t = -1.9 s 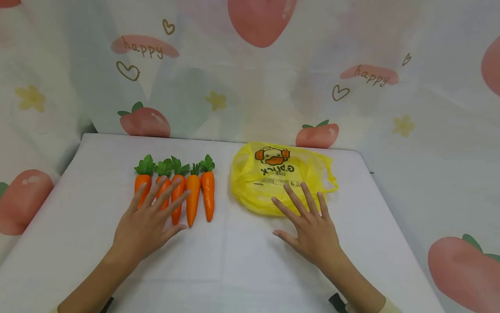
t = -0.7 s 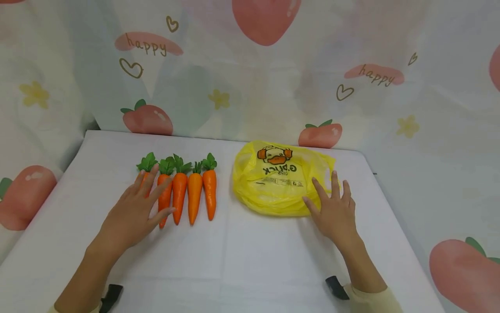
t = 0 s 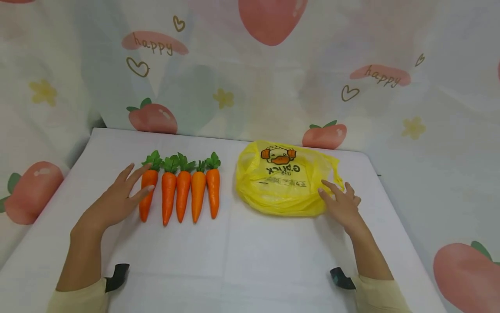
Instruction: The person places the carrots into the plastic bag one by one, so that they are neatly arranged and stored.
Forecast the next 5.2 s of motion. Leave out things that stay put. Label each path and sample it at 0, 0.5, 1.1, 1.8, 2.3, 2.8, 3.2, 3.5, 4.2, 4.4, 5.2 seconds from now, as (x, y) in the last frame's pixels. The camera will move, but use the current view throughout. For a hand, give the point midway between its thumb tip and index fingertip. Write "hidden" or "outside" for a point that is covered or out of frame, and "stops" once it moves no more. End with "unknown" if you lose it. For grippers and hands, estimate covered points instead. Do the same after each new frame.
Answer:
orange toy carrot: (148, 189) (148, 189) (148, 188) (147, 186) (150, 176) (162, 169) (178, 162) (192, 160) (229, 157) (239, 151) (271, 164)
left hand: (162, 177) (162, 178) (166, 183) (164, 185) (167, 178) (177, 174) (189, 168) (202, 167) (236, 160) (244, 158) (278, 171)

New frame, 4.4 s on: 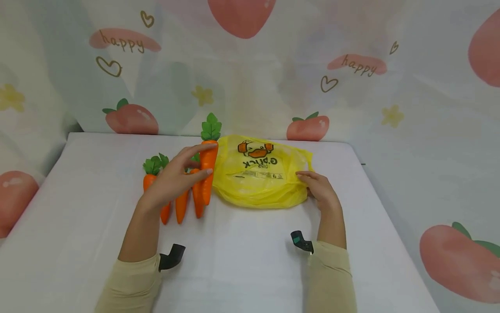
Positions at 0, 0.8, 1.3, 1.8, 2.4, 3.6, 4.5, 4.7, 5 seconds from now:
orange toy carrot: (208, 163) (242, 172) (249, 179) (252, 178) (259, 173) (273, 164) (277, 163) stops
left hand: (223, 159) (257, 170) (264, 176) (268, 175) (273, 168) (287, 158) (290, 160) stops

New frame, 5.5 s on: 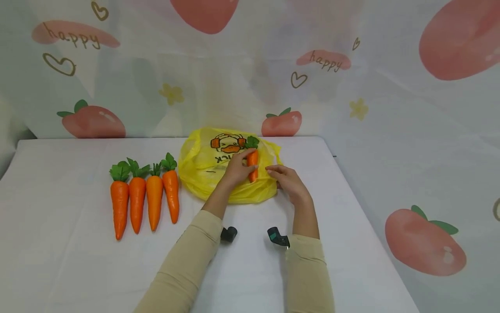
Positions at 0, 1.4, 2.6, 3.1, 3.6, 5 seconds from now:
left hand: (266, 157) (251, 159) (233, 165) (222, 174) (202, 186) (135, 192)

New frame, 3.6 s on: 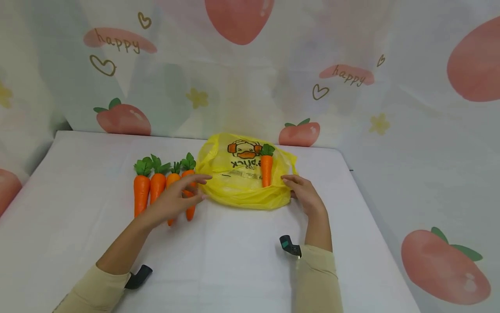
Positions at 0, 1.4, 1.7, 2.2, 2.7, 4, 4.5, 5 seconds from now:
left hand: (219, 186) (155, 187) (152, 187) (153, 188) (155, 192) (155, 193) (153, 189) (162, 182)

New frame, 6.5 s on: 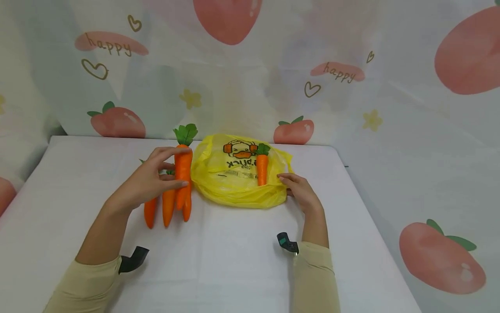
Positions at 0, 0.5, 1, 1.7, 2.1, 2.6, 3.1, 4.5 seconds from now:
orange toy carrot: (183, 169) (202, 169) (215, 170) (229, 175) (233, 174) (235, 171) (242, 169) (250, 169)
left hand: (199, 167) (218, 168) (231, 170) (244, 173) (248, 171) (250, 168) (256, 166) (264, 165)

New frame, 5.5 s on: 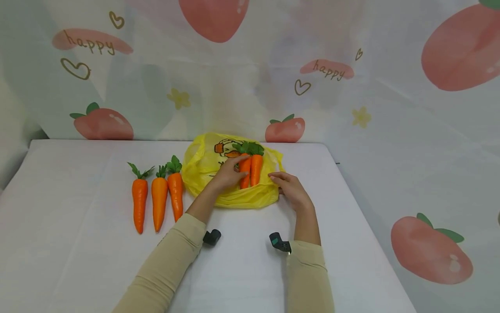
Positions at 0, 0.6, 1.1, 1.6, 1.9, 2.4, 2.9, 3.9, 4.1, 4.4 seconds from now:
left hand: (258, 165) (258, 165) (258, 165) (255, 164) (252, 163) (245, 163) (236, 167) (210, 179) (205, 180) (198, 182)

